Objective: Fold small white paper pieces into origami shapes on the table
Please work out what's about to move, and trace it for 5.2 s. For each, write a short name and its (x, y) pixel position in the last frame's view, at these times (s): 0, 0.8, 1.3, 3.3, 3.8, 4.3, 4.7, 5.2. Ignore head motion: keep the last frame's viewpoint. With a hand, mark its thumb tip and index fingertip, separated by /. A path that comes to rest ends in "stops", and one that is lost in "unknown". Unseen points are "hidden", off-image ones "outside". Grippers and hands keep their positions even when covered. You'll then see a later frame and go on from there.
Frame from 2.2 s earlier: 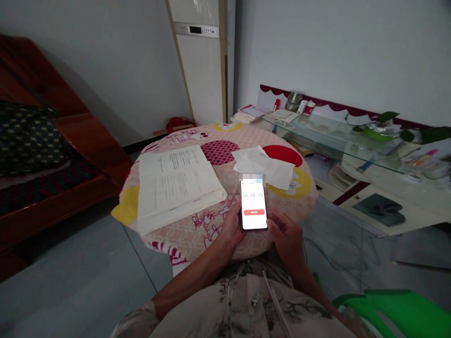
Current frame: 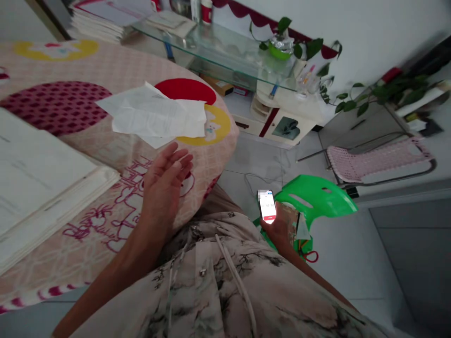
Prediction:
smartphone: (267, 206) (288, 222) (289, 219) hidden hidden hidden hidden hidden
thick stack of printed papers: (39, 192) (39, 192) (39, 192) (48, 205) (58, 178) (25, 191) outside outside
creased printed paper sheet: (161, 116) (161, 116) (161, 116) (161, 116) (161, 116) (161, 116) (159, 116) (130, 112)
flat printed paper sheet: (123, 101) (123, 101) (123, 101) (123, 101) (123, 101) (123, 101) (123, 101) (89, 97)
left hand: (183, 160)/(179, 147) (193, 159)/(188, 147) (185, 156)/(181, 141) (96, 223)/(95, 183) outside outside (14, 142)/outside (95, 150)/(90, 153)
right hand: (266, 217)/(273, 203) (279, 226)/(295, 224) (273, 226)/(277, 215) unknown

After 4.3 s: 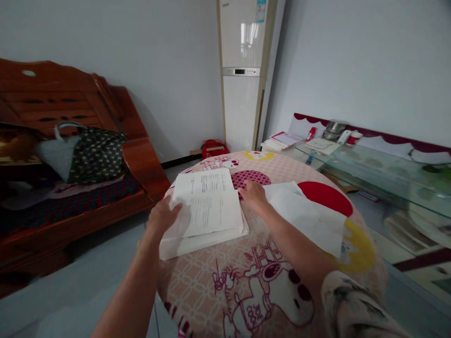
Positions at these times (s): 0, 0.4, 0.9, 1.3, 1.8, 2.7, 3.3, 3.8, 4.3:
thick stack of printed papers: (204, 207) (199, 209) (200, 208) (193, 208) (185, 208) stops
creased printed paper sheet: (309, 216) (306, 216) (289, 206) (284, 203) (282, 204) (256, 210) (260, 208) (264, 214) (265, 220)
flat printed paper sheet: (279, 192) (279, 192) (268, 186) (264, 184) (263, 186) (249, 188) (257, 193) stops
left hand: (180, 204)/(175, 198) (234, 202)/(233, 191) (255, 218)/(248, 215) (244, 219)/(239, 218) (232, 211)/(234, 205) (224, 204)/(228, 195) (256, 234)/(264, 221) (250, 231)/(259, 230) (249, 219)/(240, 229)
right hand: (241, 191)/(243, 187) (305, 236)/(295, 221) (286, 218)/(278, 214) (279, 215)/(273, 211) (276, 217)/(270, 212) (284, 227)/(273, 223) (269, 229)/(258, 222) (282, 230)/(277, 233) (283, 221)/(281, 225)

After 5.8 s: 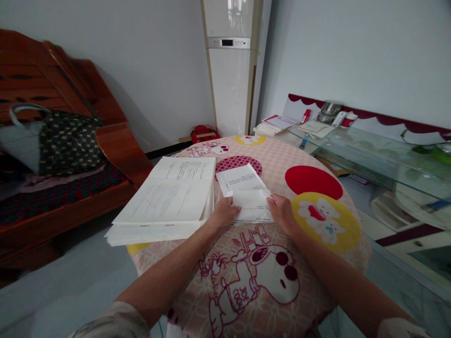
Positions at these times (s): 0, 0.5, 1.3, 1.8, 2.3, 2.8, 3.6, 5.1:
right hand: (269, 198)/(269, 205) (269, 196)/(271, 199) (270, 196)/(272, 197) (269, 197)/(272, 196) (261, 204)/(256, 196) (259, 205)/(256, 195) (269, 220)/(268, 221) (279, 205)/(274, 203)

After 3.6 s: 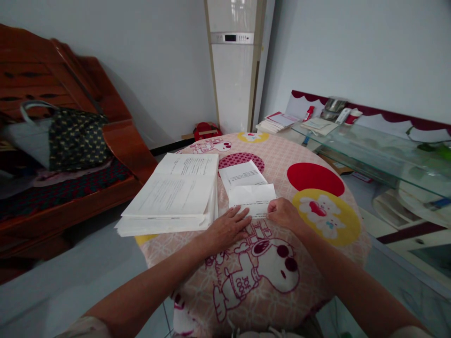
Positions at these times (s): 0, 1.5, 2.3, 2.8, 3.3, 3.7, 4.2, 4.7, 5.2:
creased printed paper sheet: (252, 200) (259, 206) (257, 210) (249, 194) (246, 215) (248, 232) (249, 241) (253, 239) (259, 221)
left hand: (247, 235)/(251, 221) (261, 194)/(266, 184) (264, 190)/(265, 191) (246, 167)/(246, 167) (232, 163)/(231, 154) (264, 193)/(261, 196) (265, 197)/(257, 201) (263, 196)/(253, 201) (248, 194)/(252, 188)
right hand: (271, 215)/(269, 216) (281, 201)/(276, 199) (282, 194)/(275, 193) (269, 197)/(267, 191) (273, 191)/(270, 193) (261, 200)/(263, 204) (262, 201)/(267, 207) (266, 207)/(270, 208) (280, 200)/(285, 201)

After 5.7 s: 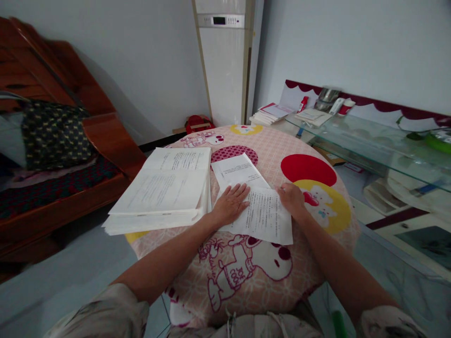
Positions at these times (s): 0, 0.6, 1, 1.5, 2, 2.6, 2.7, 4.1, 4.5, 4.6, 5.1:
creased printed paper sheet: (256, 214) (257, 213) (255, 214) (255, 214) (256, 213) (239, 211) (239, 211) (202, 175) (196, 185) stops
flat printed paper sheet: (237, 172) (237, 172) (237, 172) (237, 172) (237, 172) (237, 172) (237, 172) (222, 178) (217, 182) stops
small printed paper piece: hidden hidden hidden hidden hidden (295, 217) (296, 215) (280, 195) stops
right hand: (278, 187)/(279, 194) (281, 190)/(281, 194) (283, 200)/(283, 203) (288, 202)/(288, 205) (286, 213)/(296, 197) (307, 208)/(311, 200) (308, 207)/(309, 200) (290, 190)/(288, 189) stops

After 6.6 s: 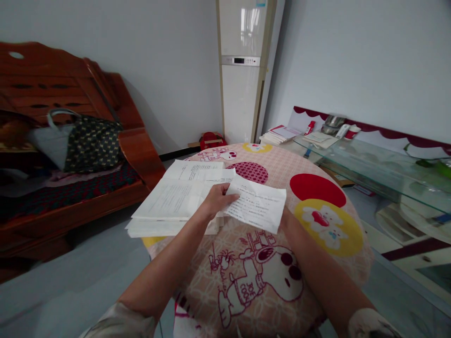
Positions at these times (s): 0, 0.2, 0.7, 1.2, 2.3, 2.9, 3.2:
small printed paper piece: (255, 203) (255, 196) (269, 211) (267, 212) (274, 214) (271, 226) (268, 224)
left hand: (240, 196)/(240, 192) (239, 192)/(239, 188) (259, 234)/(265, 207) (254, 224)/(263, 218) unknown
right hand: (259, 192)/(251, 199) (281, 184)/(263, 189) (282, 213)/(278, 208) (275, 232)/(271, 217) (269, 234)/(267, 233) (276, 245)/(277, 250) (284, 231)/(290, 244)

